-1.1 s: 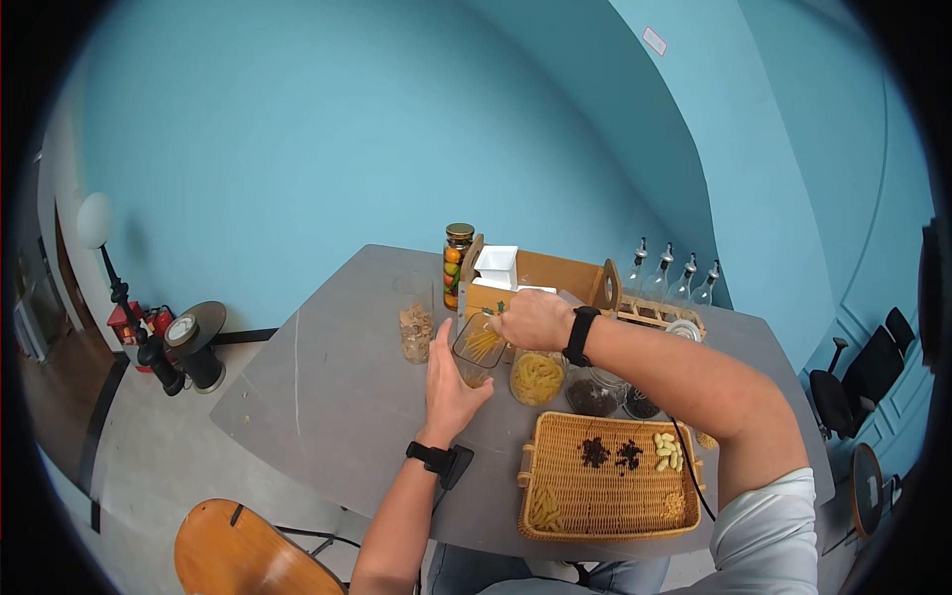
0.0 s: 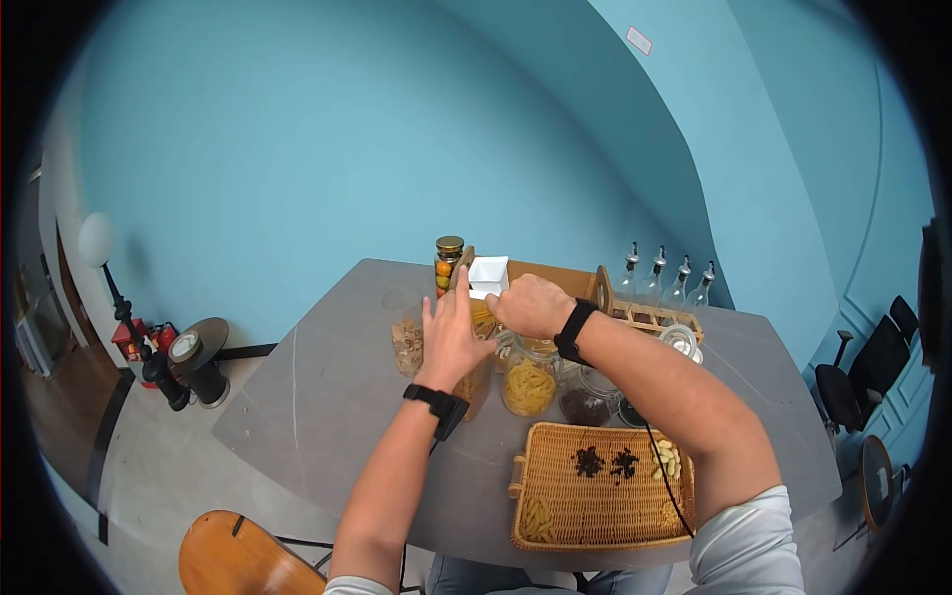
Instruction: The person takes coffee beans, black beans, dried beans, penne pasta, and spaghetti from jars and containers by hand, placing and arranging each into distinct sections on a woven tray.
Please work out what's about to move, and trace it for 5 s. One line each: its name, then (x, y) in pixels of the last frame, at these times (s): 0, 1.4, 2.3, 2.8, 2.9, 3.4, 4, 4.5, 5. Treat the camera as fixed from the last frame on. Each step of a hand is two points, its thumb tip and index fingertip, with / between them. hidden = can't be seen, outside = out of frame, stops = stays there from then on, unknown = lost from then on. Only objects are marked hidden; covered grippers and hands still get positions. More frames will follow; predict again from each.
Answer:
bundle of dry spaghetti: (480, 320) (565, 391) (599, 445) (596, 449) (595, 437) (636, 477) (624, 493) (643, 482) (643, 510)
left hand: (490, 338)/(456, 266) (593, 400)/(583, 420) (635, 429)/(625, 456) (632, 430)/(620, 466) (633, 424)/(614, 457) (652, 493)/(639, 498) (634, 505)/(625, 507) (653, 496)/(644, 501) (644, 519)/(631, 524)
right hand: (507, 311)/(509, 303) (598, 351)/(567, 353) (618, 444)/(606, 443) (623, 441)/(608, 435) (624, 440)/(609, 437) (679, 443)/(657, 432) (647, 476)/(639, 469) (667, 456)/(658, 449) (676, 453)/(672, 454)

